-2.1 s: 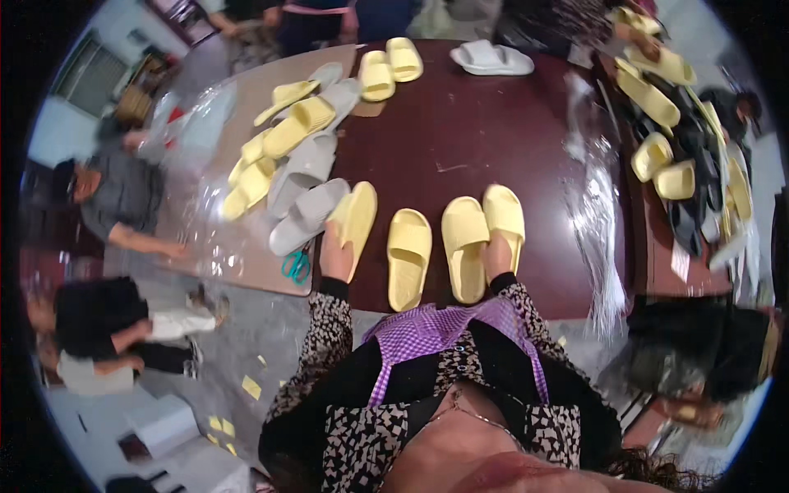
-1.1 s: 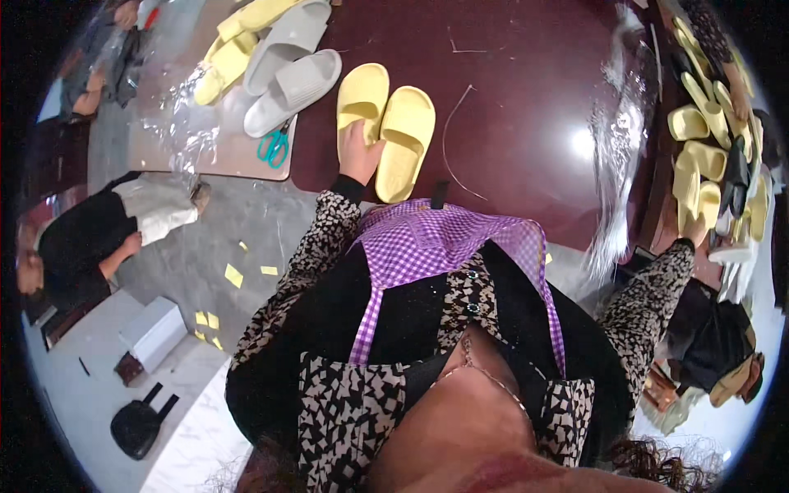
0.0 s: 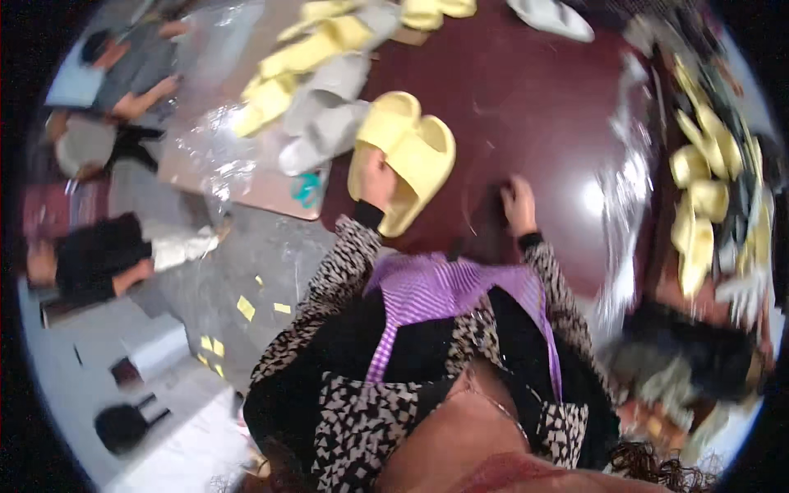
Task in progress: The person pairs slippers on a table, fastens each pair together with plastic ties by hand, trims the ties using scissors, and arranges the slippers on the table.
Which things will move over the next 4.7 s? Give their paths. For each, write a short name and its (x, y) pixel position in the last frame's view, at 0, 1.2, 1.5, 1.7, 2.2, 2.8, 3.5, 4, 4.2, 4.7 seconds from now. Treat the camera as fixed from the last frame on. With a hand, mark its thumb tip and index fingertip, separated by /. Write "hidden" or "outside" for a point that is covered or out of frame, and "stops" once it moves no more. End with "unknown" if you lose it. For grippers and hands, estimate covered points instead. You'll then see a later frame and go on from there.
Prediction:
yellow slipper: (382, 133) (425, 149) (429, 152) (430, 152) (427, 164) stops
yellow slipper: (419, 173) (450, 191) (456, 194) stops
thin clear plastic tie: hidden hidden hidden hidden hidden hidden hidden (563, 178) (569, 182) (536, 131)
left hand: (386, 159)/(386, 155) (435, 171)/(431, 167) (439, 178)/(434, 169) (437, 181)/(433, 169) (449, 191)/(448, 180) (450, 190)/(452, 179) (482, 187)/(482, 178) (561, 190)/(562, 186) (566, 189)/(567, 190) (549, 138)/(550, 138)
right hand: (505, 190)/(512, 177) (607, 211)/(607, 211) (596, 196)/(598, 198) (597, 196)/(601, 199) (598, 195)/(601, 197) (596, 159)/(599, 162) (586, 153)/(590, 154) (565, 177)/(570, 177) (569, 189)/(576, 182) (603, 214)/(609, 204)

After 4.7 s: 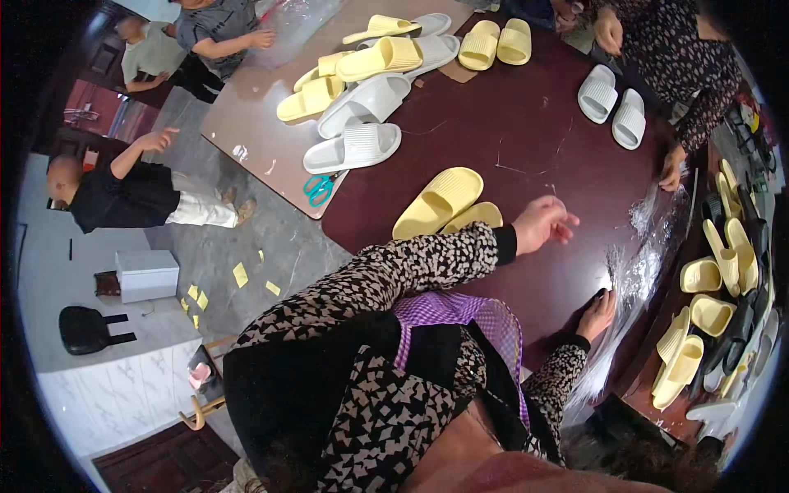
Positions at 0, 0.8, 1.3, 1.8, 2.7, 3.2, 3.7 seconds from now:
thin clear plastic tie: (552, 197) (426, 188) (388, 213) (397, 260) (438, 230) (502, 228) (509, 217)
left hand: (563, 208)/(564, 208) (437, 202)/(442, 202) (391, 223)/(396, 225) (386, 234)/(389, 237) (425, 217)/(428, 220) (438, 212)/(440, 215) (448, 210)/(450, 213)
right hand: (599, 298)/(608, 290) (489, 249)/(474, 240) (496, 251)/(482, 246) (437, 280)/(427, 285) (451, 243)/(444, 245) (492, 257)/(489, 253) (509, 217)/(511, 218)

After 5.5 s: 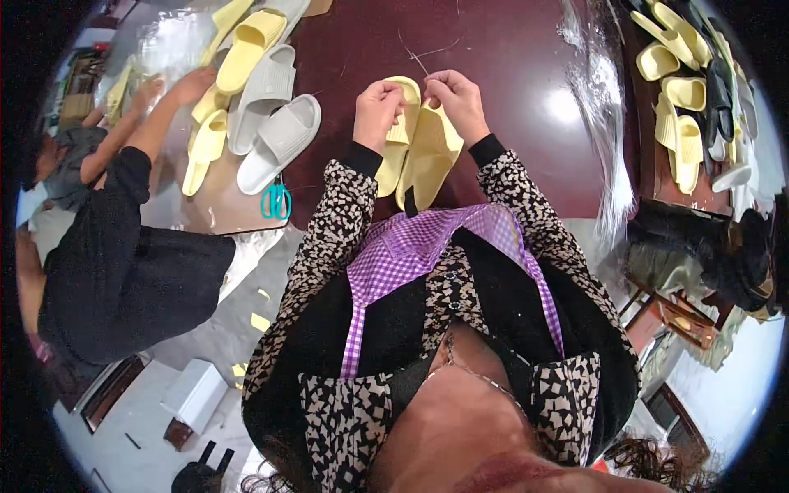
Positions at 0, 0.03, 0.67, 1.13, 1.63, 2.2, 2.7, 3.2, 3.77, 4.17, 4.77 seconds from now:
yellow slipper: (397, 133) (397, 134) (396, 136) (396, 136) (405, 135) (386, 132) (392, 134) (393, 127) (448, 147) (463, 141) (711, 182)
yellow slipper: (432, 154) (432, 155) (430, 162) (427, 161) (408, 171) (416, 160) (428, 147) (433, 114) (482, 119) (513, 113) (758, 193)
gray slipper: (280, 143) (280, 143) (280, 143) (280, 143) (280, 143) (280, 143) (280, 143) (297, 123) (349, 90) (375, 86) (575, 88)
gray slipper: (263, 95) (263, 95) (263, 95) (263, 95) (263, 95) (263, 95) (263, 95) (263, 95) (297, 74) (342, 52) (575, 53)
thin clear plastic tie: (415, 71) (416, 72) (412, 94) (410, 93) (420, 99) (426, 101) hidden hidden hidden hidden hidden
left hand: (403, 92)/(404, 91) (402, 92)/(403, 91) (402, 91)/(404, 93) (401, 93)/(404, 92) (414, 97)/(418, 97) (414, 101)/(416, 94) (326, 167)/(320, 160) (278, 125)/(269, 108) (329, 79)/(323, 73) (350, 76)/(361, 67) (544, 73)/(552, 75)
right hand: (432, 84)/(427, 82) (432, 85)/(427, 84) (423, 100)/(422, 95) (422, 98)/(420, 93) (429, 96)/(429, 94) (449, 99)/(447, 93) (431, 161)/(432, 152) (415, 117)/(428, 118) (477, 134)/(482, 134) (480, 132)/(483, 127) (666, 171)/(669, 162)

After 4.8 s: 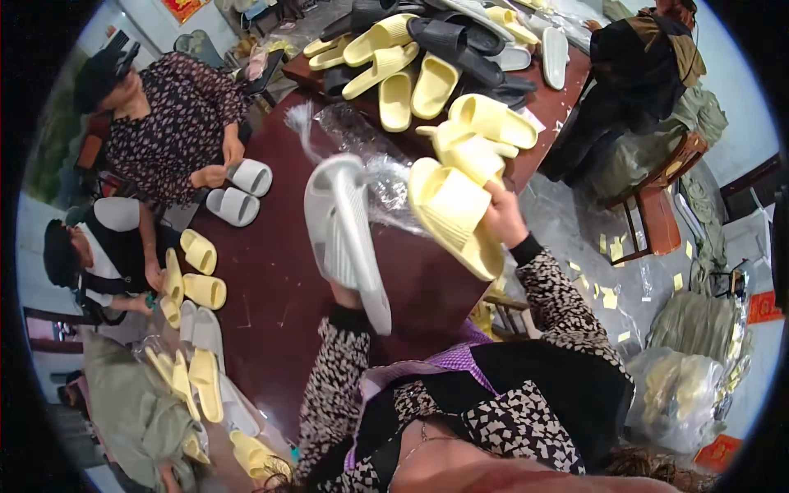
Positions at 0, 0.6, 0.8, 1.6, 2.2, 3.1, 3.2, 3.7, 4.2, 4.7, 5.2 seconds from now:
yellow slipper: (454, 217) (439, 37) (426, 52) (440, 34) (453, 26) (470, 46) (460, 55) (462, 66) stops
yellow slipper: (473, 160) outside (454, 12) (460, 4) (456, 4) (484, 42) (488, 48) (509, 84) stops
yellow slipper: (450, 133) (450, 133) (450, 133) (466, 125) stops
teal scissors: (302, 455) (302, 455) (302, 455) (302, 455) (302, 455) (302, 455) (302, 455) (302, 455) (302, 455) (302, 455) (279, 436)
left hand: (332, 261)/(342, 247) (425, 60)/(413, 45) (434, 153)/(403, 129) (485, 105)/(444, 90) (471, 160)/(443, 141) (220, 489)/(185, 426) outside/(188, 465) outside (295, 463)/(294, 457) (324, 430)/(319, 426) (292, 433)/(283, 435)
right hand: (471, 195)/(465, 181) (454, 14)/(449, 6) (445, 36)/(443, 26) (465, 22)/(458, 9) (476, 34)/(473, 22) (497, 51)/(494, 35) (481, 61)/(478, 45) (389, 299)/(379, 290) (389, 368)/(384, 368) (385, 361)/(383, 361) (384, 363)/(383, 363)

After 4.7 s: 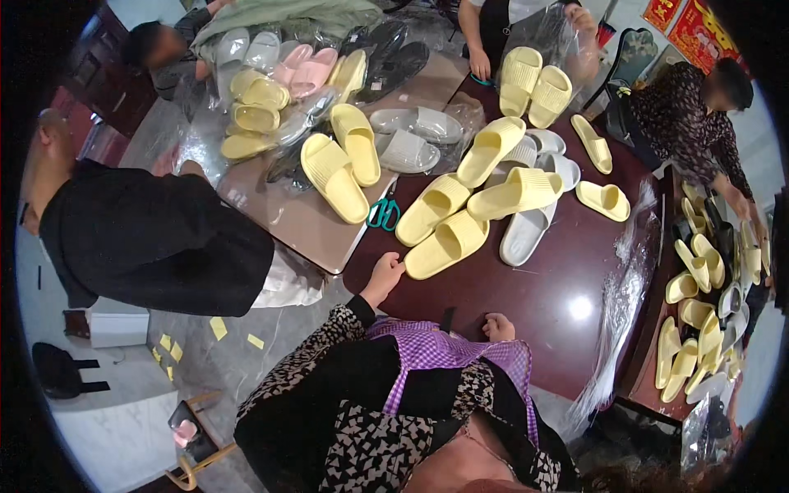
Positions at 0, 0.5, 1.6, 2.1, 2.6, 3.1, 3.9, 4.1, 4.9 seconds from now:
teal scissors: (385, 211) (387, 209) (383, 206) (383, 206) (390, 206) (395, 225) (418, 274) (438, 273) (499, 319)
yellow slipper: (432, 210) (432, 210) (437, 208) (469, 246) (477, 256) stops
yellow slipper: (448, 244) (448, 244) (448, 244) (494, 280) (502, 282) (503, 278) (516, 281) (522, 287) (519, 289)
left hand: (403, 263)/(398, 255) (388, 225)/(379, 212) (410, 219)/(403, 202) (447, 279)/(443, 259) (393, 218)/(383, 201) (396, 236)/(384, 218) (417, 288)/(410, 260) (436, 289)/(432, 258) (496, 276)/(502, 263)
right hand: (491, 320)/(487, 317) (489, 319)/(486, 318) (491, 321)/(488, 319) (498, 300)/(504, 290) (475, 300)/(477, 296) (473, 312)/(474, 311) (524, 286)/(522, 291) (510, 301)/(506, 300) (488, 318)/(488, 302)

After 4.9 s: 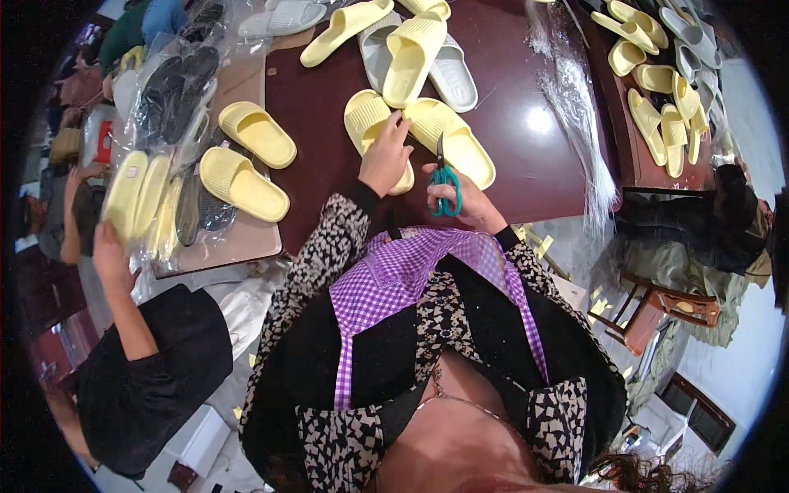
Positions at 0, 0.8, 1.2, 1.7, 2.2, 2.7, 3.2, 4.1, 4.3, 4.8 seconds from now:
teal scissors: (443, 182) (443, 203) (439, 202) (446, 190) (427, 194) (408, 191) (348, 172) (360, 171) (345, 160) (304, 186)
yellow slipper: (244, 184) (244, 184) (244, 184) (244, 184) (230, 182) (287, 163) (286, 159) (311, 153) (335, 143) (337, 142)
yellow slipper: (258, 134) (258, 134) (258, 134) (258, 134) (249, 138) (325, 137) (327, 132) (342, 128) (363, 114) (370, 122)
left hand: (412, 144)/(409, 128) (399, 168)/(395, 166) (397, 166)/(393, 166) (402, 176)/(400, 175) (267, 151)/(258, 147) (338, 157)/(339, 156) (320, 167)/(319, 165) (309, 168)/(292, 163) (328, 162)/(311, 151) (304, 178)/(319, 168)
right hand: (432, 189)/(424, 172) (438, 214)/(427, 202) (435, 213)/(424, 199) (435, 197)/(427, 187) (426, 203)/(417, 189) (405, 205)/(393, 187) (347, 184)/(339, 180) (363, 182)/(361, 164) (348, 168)/(347, 152) (316, 190)/(309, 174)

